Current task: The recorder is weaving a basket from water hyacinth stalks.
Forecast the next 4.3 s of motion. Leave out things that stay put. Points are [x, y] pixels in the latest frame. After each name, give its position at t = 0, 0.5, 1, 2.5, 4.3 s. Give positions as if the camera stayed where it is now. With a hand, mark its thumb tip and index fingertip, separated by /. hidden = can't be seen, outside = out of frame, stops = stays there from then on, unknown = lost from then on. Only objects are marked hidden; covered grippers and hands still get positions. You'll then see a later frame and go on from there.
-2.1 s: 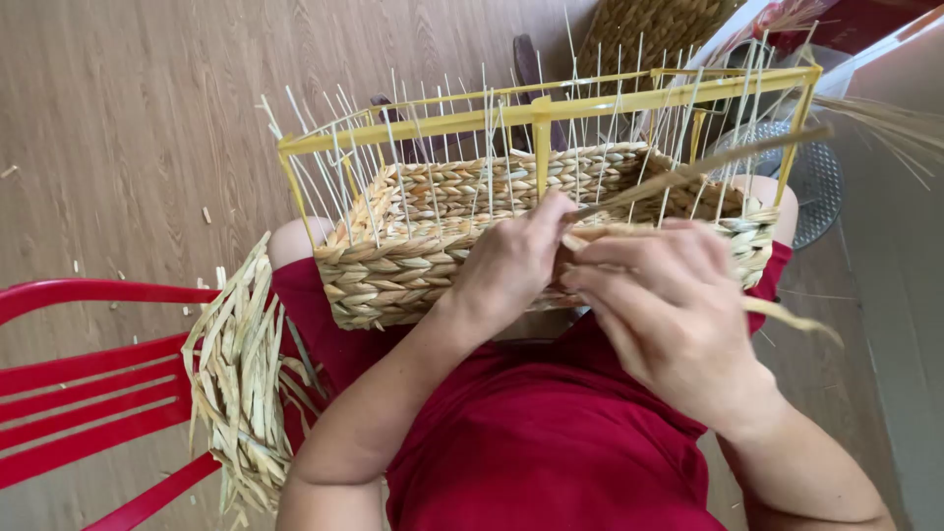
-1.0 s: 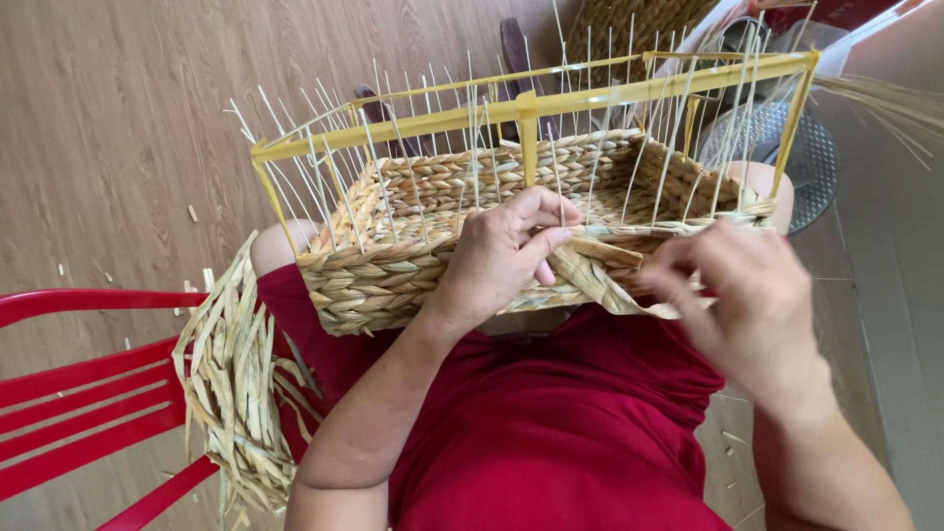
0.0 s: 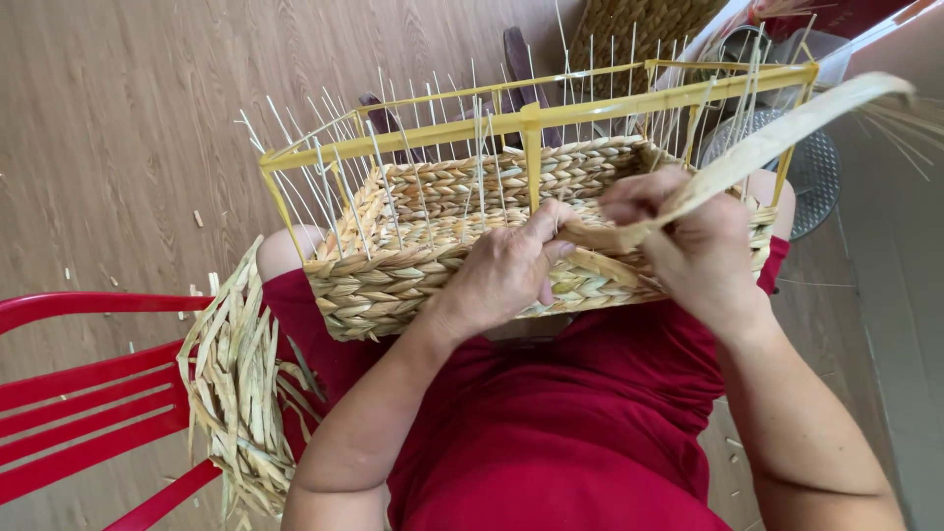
woven basket with yellow wire frame: [534, 214] [527, 214] [529, 212] [531, 215] [565, 221]
long tan dried hyacinth stalk: [752, 148] [651, 258] [692, 236] [633, 278] [703, 276]
short dried hyacinth stalk: [605, 268] [636, 304] [640, 291] [710, 211] hidden
left hand: [573, 250]/[575, 226] [579, 236]/[593, 230] [555, 216]/[545, 190] [615, 236]/[630, 229] [220, 337]/[219, 325]
right hand: [622, 214]/[613, 197] [654, 273]/[667, 218] [681, 262]/[711, 247] [641, 248]/[646, 234] [747, 286]/[742, 277]

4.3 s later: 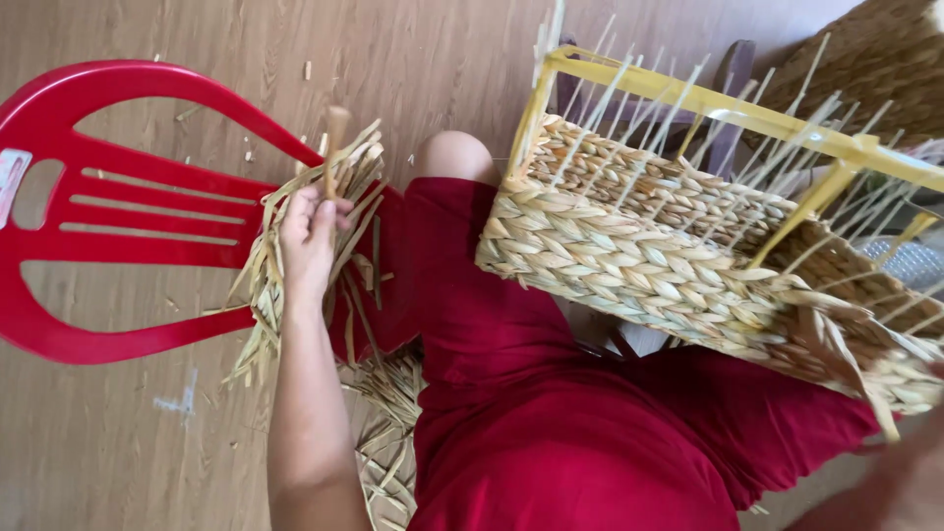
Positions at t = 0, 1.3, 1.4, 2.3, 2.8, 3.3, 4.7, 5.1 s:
woven basket with yellow wire frame: [715, 243] [747, 220] [755, 219] [762, 211] [765, 211] [745, 213] [753, 215] [770, 215]
long dried hyacinth stalk with pale tip: [335, 155] hidden hidden [934, 493] outside hidden [887, 392] [881, 353]
long tan dried hyacinth stalk: [848, 361] [824, 379] [822, 373] [939, 362] [899, 338] outside [844, 331] outside
left hand: [328, 203]/[330, 191] [835, 303]/[859, 274] [844, 300]/[866, 281] [818, 302]/[838, 284] [859, 289]/[862, 280] [826, 297]/[832, 282] [882, 272]/[876, 274] [880, 298]/[917, 248]

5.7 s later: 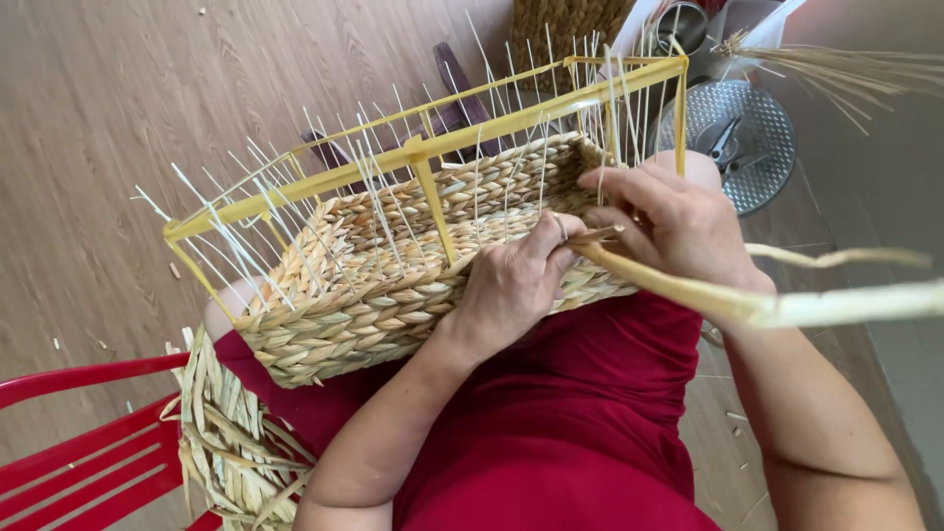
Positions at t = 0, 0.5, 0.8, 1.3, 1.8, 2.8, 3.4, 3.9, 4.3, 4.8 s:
long dried hyacinth stalk with pale tip: [767, 307] [820, 263] [763, 244] [687, 219] [680, 237] [666, 274] [813, 185] [744, 239] [705, 270] [769, 276]
long tan dried hyacinth stalk: [804, 260] [666, 275] [749, 324] [626, 271] [779, 117] [683, 211] [739, 220] [802, 229] [730, 130] [694, 209]
left hand: [580, 244]/[575, 227] [599, 221]/[597, 212] [599, 209]/[597, 204] [604, 218]/[599, 208] [605, 221]/[591, 216] [594, 200]/[598, 192] [651, 252]/[641, 220] [635, 228]/[629, 213] [628, 201]/[622, 192] [639, 192]/[643, 180]
right hand: [612, 210]/[606, 179] [637, 251]/[634, 224] [639, 240]/[641, 214] [661, 295]/[672, 275] [633, 204]/[630, 181] [707, 212]/[718, 196] [662, 244]/[661, 226] [651, 198]/[649, 168] [733, 192]/[713, 184] [707, 206]/[716, 202]

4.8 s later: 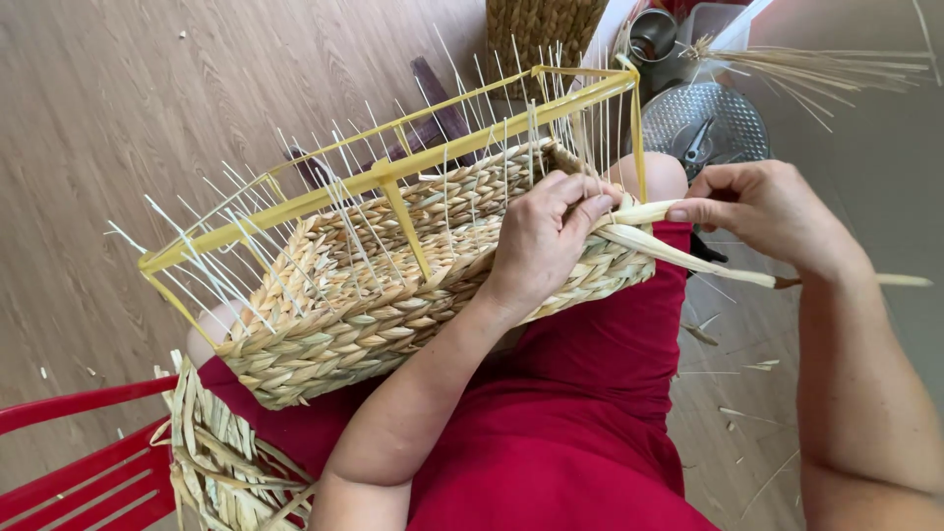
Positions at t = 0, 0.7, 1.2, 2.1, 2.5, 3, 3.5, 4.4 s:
woven basket with yellow wire frame: [417, 243] [417, 246] [416, 250] [412, 247] [411, 250] [416, 242] [373, 204] [459, 270]
long dried hyacinth stalk with pale tip: [737, 273] [706, 115] [657, 58] [700, 200] [754, 156] [746, 122] [725, 35] [521, 484]
long tan dried hyacinth stalk: [664, 211] [668, 223] [655, 227] [665, 231] [671, 227] hidden hidden [508, 326]
left hand: [607, 198]/[611, 187] [647, 240]/[627, 220] [623, 192]/[615, 197] [604, 183]/[598, 153] [600, 214]/[614, 183] [645, 173]/[630, 150] [516, 54]/outside [344, 401]/[309, 376]
right hand: [678, 207]/[687, 202] [670, 187]/[675, 168] [645, 171]/[630, 127] [774, 168]/[756, 167] [687, 237]/[676, 219] [645, 173]/[636, 152] [711, 120]/[689, 94] [645, 301]/[679, 240]

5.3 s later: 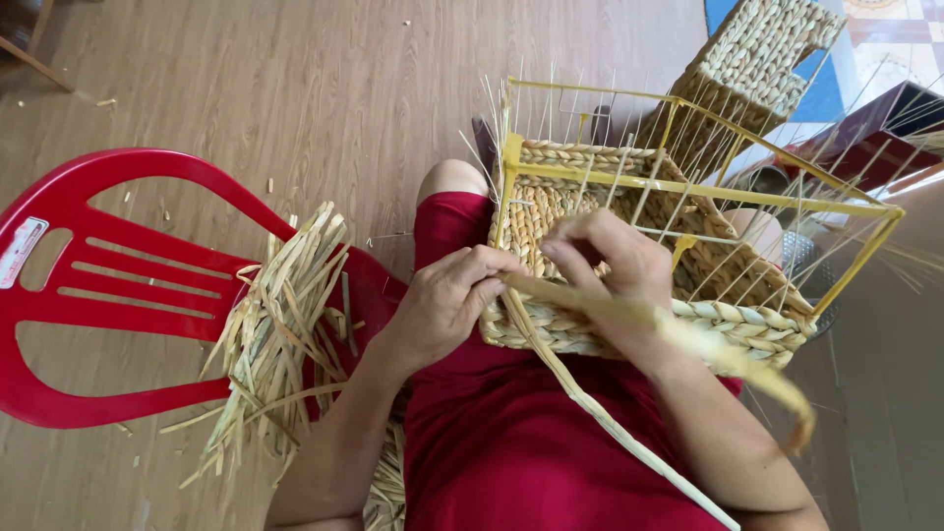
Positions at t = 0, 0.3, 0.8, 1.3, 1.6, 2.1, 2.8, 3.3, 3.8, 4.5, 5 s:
long dried hyacinth stalk with pale tip: [627, 435] [612, 433] [614, 407] [614, 407] [619, 402] [753, 321] [723, 304] [656, 304] [673, 326] [590, 311] [630, 364]
long tan dried hyacinth stalk: [686, 336] [723, 315] [592, 301] [591, 304] [590, 299] [598, 317] [611, 343] [614, 338] [702, 317] [648, 292] [684, 309]
left hand: [505, 278]/[510, 266] [524, 273]/[520, 265] [507, 239]/[519, 235] [525, 173]/[532, 165] [507, 238]/[514, 198] [557, 284]/[554, 268] [557, 269]/[557, 262] [511, 252]/[508, 233] [581, 296]/[582, 260] [574, 266]/[569, 259] [590, 281]/[596, 267]
right hand: [546, 258]/[554, 241] [557, 335]/[555, 319] [605, 315]/[623, 303] [610, 319]/[622, 304] [594, 367]/[577, 341] [652, 299]/[646, 274] [629, 305]/[645, 275] [657, 341]/[670, 308] [705, 337]/[696, 309] [628, 318]/[627, 310] [699, 321]/[709, 304]

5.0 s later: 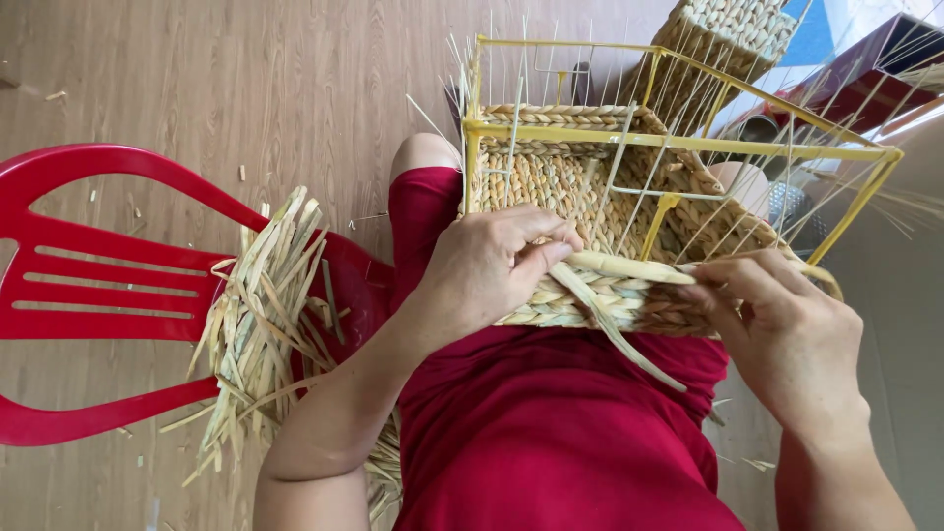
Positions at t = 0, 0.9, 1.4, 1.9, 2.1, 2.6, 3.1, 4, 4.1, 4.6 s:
long dried hyacinth stalk with pale tip: [617, 336] [730, 220] [742, 249] [650, 269] [655, 269] [634, 278] [615, 286] hidden hidden hidden
long tan dried hyacinth stalk: [671, 274] [609, 280] [636, 320] [659, 338] [640, 320] [799, 239] [804, 239] [675, 289] [664, 286] [651, 303]
left hand: [570, 252]/[576, 236] [589, 257]/[581, 247] [586, 244]/[582, 233] [564, 243]/[567, 231] [566, 259]/[572, 215] [609, 266]/[602, 251] [610, 246]/[602, 241] [631, 294]/[631, 224] [632, 311]/[631, 268] [621, 259]/[612, 242]
right hand: [687, 286]/[697, 267] [640, 298]/[638, 277] [620, 302]/[623, 281] [667, 290]/[689, 272] [629, 329]/[658, 289] [653, 297]/[659, 281] [656, 293]/[653, 283] [689, 314]/[703, 300] [695, 279]/[708, 262] [684, 247]/[675, 221]

